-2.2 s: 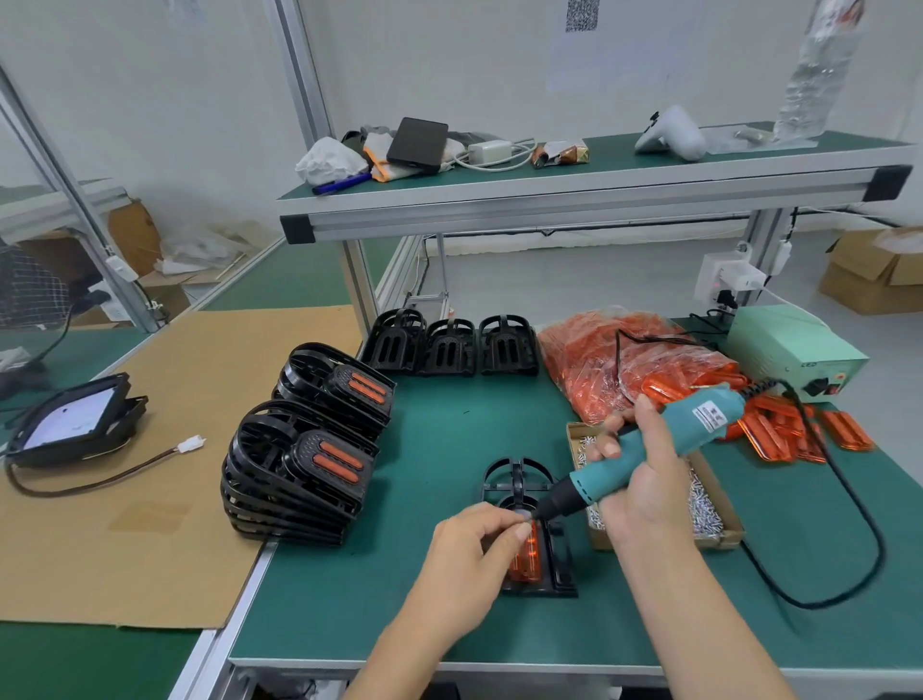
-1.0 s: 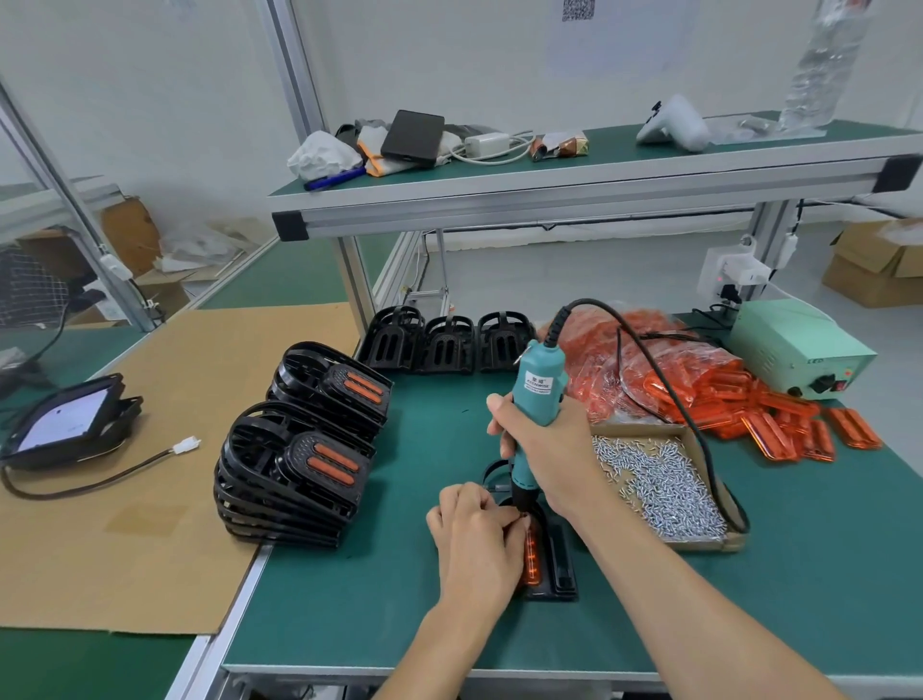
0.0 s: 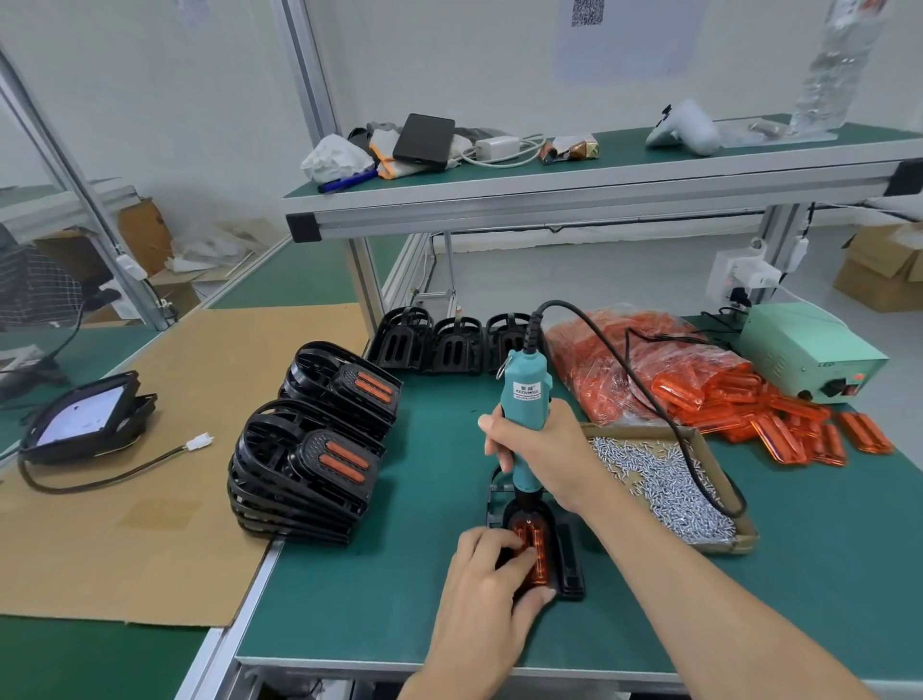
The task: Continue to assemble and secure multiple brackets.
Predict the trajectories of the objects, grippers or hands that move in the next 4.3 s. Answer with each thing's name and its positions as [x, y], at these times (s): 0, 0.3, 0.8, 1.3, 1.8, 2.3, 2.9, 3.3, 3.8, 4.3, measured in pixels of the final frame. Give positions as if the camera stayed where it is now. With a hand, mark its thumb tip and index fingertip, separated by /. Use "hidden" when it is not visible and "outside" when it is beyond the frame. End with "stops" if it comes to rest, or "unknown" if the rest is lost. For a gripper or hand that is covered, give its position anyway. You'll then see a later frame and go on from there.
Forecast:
teal electric screwdriver: [526, 419] [533, 423] [618, 396] [741, 591] [733, 587] [729, 587] [720, 536] [730, 534] [694, 478] [579, 448]
black plastic bracket with orange reflector: [535, 537] [534, 538] [537, 530] [546, 518] [546, 518] [546, 518] [546, 518] [546, 518] [546, 518] [541, 526]
small silver screw: hidden hidden hidden hidden hidden hidden hidden [586, 570] [567, 564] hidden
left hand: [551, 590]/[532, 550] [555, 596]/[534, 553] [563, 593]/[535, 553] [596, 505]/[596, 508] [604, 502]/[616, 489] [619, 486]/[626, 497] [586, 560]/[585, 576] [575, 563]/[580, 584] [562, 575]/[569, 573] [549, 569]/[547, 561]
right hand: [482, 419]/[495, 445] [487, 417]/[493, 433] [583, 362]/[597, 370] [778, 536]/[755, 548] [753, 533]/[734, 545] [738, 529]/[731, 546] [746, 477]/[734, 491] [752, 474]/[742, 492] [676, 427]/[681, 436] [534, 421]/[542, 442]

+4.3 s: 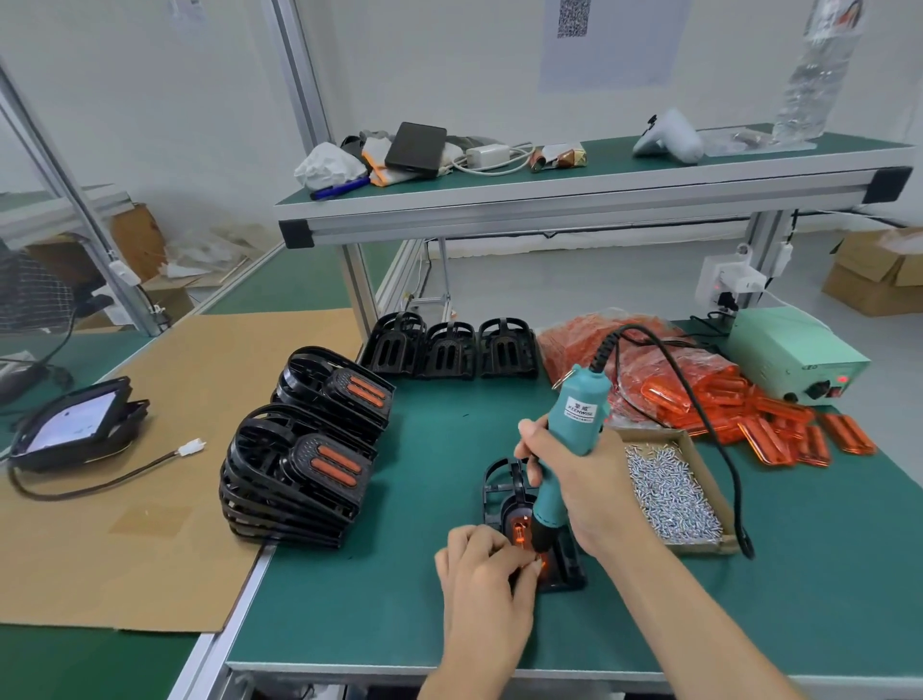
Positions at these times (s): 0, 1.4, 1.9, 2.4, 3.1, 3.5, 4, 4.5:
teal electric screwdriver: [567, 450] [642, 448] [711, 581] [707, 586] [704, 584] [705, 587] [709, 583] [694, 590]
black plastic bracket with orange reflector: [529, 527] [530, 527] [532, 528] [527, 516] [469, 510] [474, 546] [426, 602] [324, 621]
left hand: [540, 571]/[538, 563] [542, 582]/[533, 569] [554, 597]/[539, 569] [615, 550]/[544, 481] [448, 496]/[436, 477] [422, 545]/[419, 555] [386, 627]/[371, 631] [292, 658]/[290, 678]
right hand: [522, 423]/[531, 444] [625, 400]/[629, 417] [732, 526]/[723, 539] [729, 530]/[718, 544] [721, 527]/[712, 542] [718, 526]/[711, 543] [708, 522]/[699, 542] [706, 537]/[693, 542]

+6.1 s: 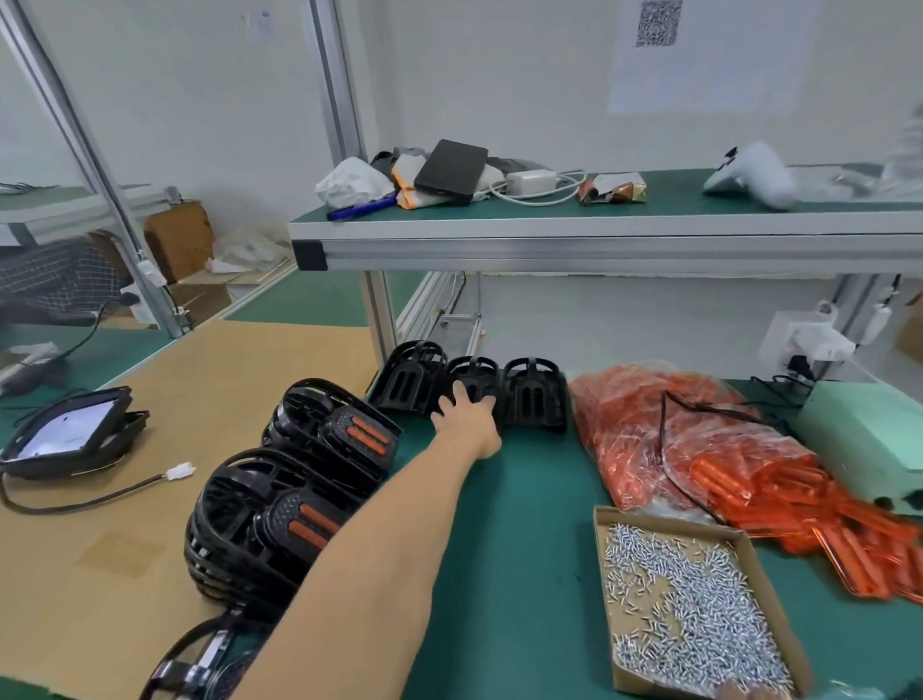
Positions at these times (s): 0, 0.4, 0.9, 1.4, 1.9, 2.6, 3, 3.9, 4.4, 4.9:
black plastic bracket: [470, 384] [474, 428] [481, 506] [493, 629] [502, 648] [502, 662] stops

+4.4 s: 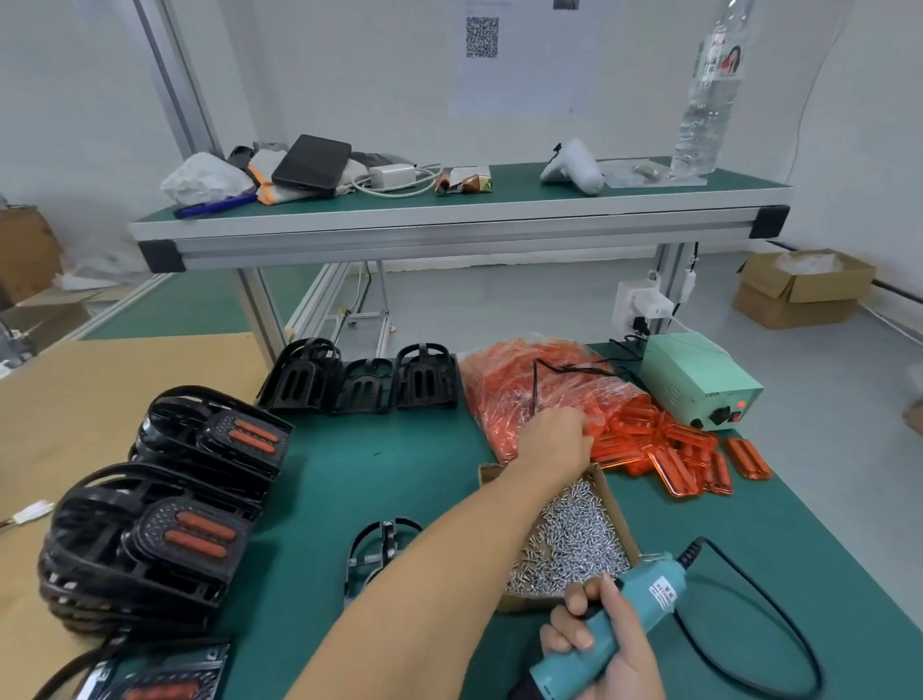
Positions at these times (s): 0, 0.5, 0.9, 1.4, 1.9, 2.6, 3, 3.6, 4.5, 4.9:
teal electric screwdriver: [603, 632] [596, 644] [597, 652] [598, 646] [597, 646] [597, 645] [596, 648] [595, 649] [594, 653] [600, 630]
black plastic bracket: [378, 556] [378, 556] [378, 556] [378, 556] [378, 556] [370, 630] [406, 643] [371, 662] stops
orange reflector insert: hidden [389, 494] [397, 619] [388, 642] [396, 641] [388, 641] [431, 646] hidden hidden hidden
left hand: [586, 435]/[584, 437] [384, 511]/[382, 507] [364, 636]/[377, 642] [388, 672]/[393, 646] [394, 669]/[403, 653] [398, 686]/[390, 643] outside/[431, 646] [502, 555]/[509, 553] [512, 541]/[515, 548] [451, 583]/[435, 634]

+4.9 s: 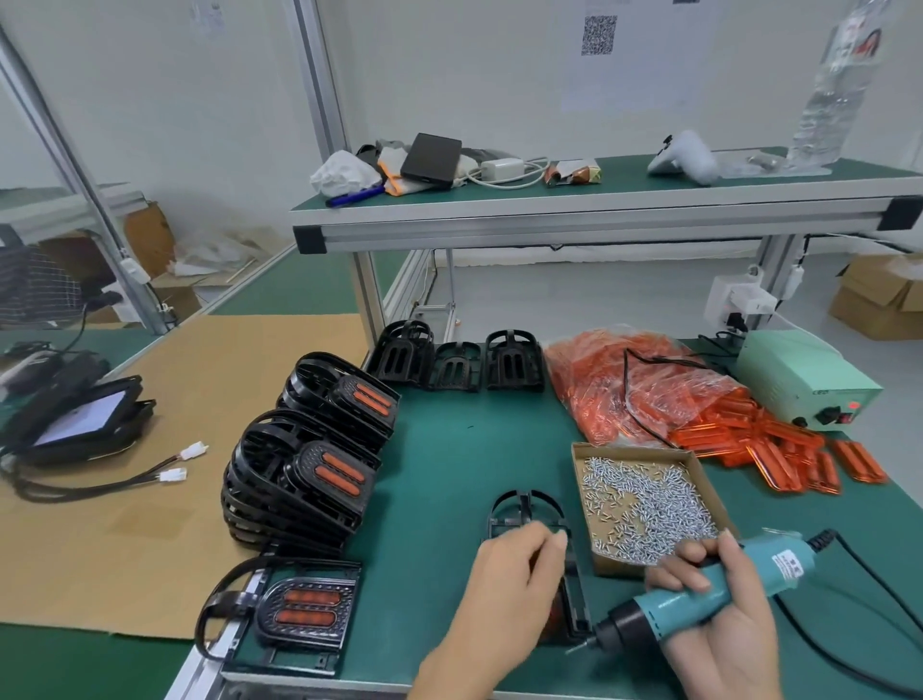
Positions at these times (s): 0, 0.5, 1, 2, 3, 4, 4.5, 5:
teal electric screwdriver: [707, 593] [704, 562] [696, 545] [567, 453] [545, 450] [537, 462] [579, 462] [673, 491]
left hand: [565, 532]/[549, 575] [541, 602]/[552, 614] [547, 609]/[546, 623] [536, 557]/[537, 561] [533, 553]/[533, 552] [552, 642]/[549, 615] [556, 648]/[550, 620] [553, 644]/[547, 606]
right hand: [718, 533]/[711, 550] [722, 497]/[713, 517] [697, 484]/[694, 505] [529, 421]/[536, 442] [503, 429]/[510, 455] [492, 450]/[498, 475] [536, 447]/[544, 458] [679, 438]/[666, 453]

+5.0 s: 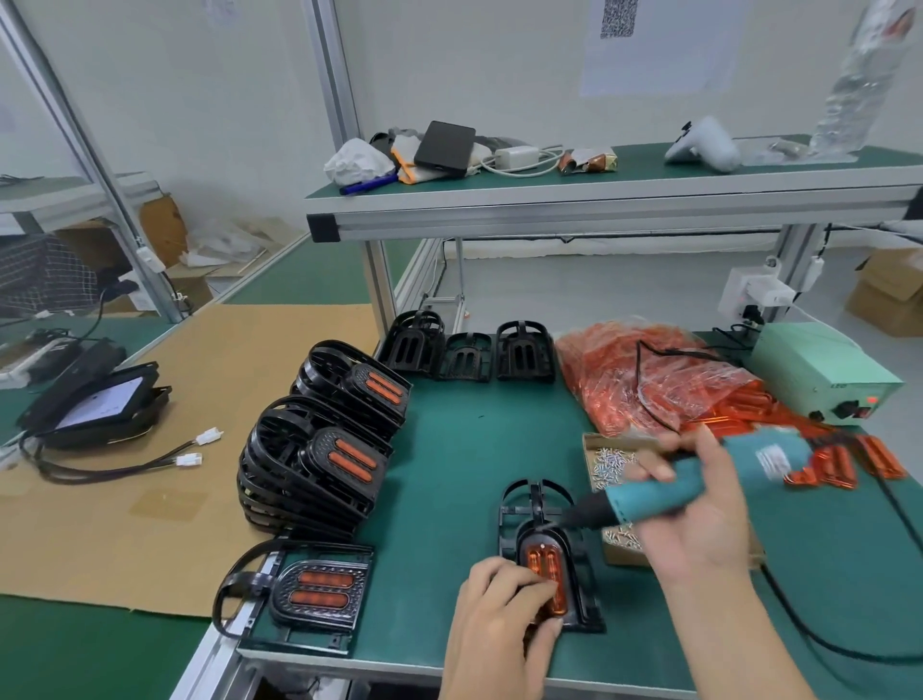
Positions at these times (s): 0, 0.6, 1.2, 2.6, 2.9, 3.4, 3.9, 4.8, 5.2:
teal electric screwdriver: [688, 481] [750, 609] [748, 608] [713, 564] [702, 549] [642, 489] [599, 485] [564, 493] [602, 482]
left hand: [564, 630]/[558, 593] [615, 502]/[621, 508] [643, 503]/[645, 513] [547, 591]/[563, 618] [541, 584]/[559, 615] [560, 606]/[557, 593] [553, 600]/[550, 597] [552, 616]/[546, 605] [552, 615]/[549, 597]
right hand: [695, 427]/[682, 443] [775, 554]/[755, 569] [761, 549]/[752, 568] [726, 502]/[716, 520] [704, 489]/[703, 511] [592, 442]/[615, 459] [553, 452]/[560, 473] [509, 489]/[528, 521] [552, 468]/[562, 485]

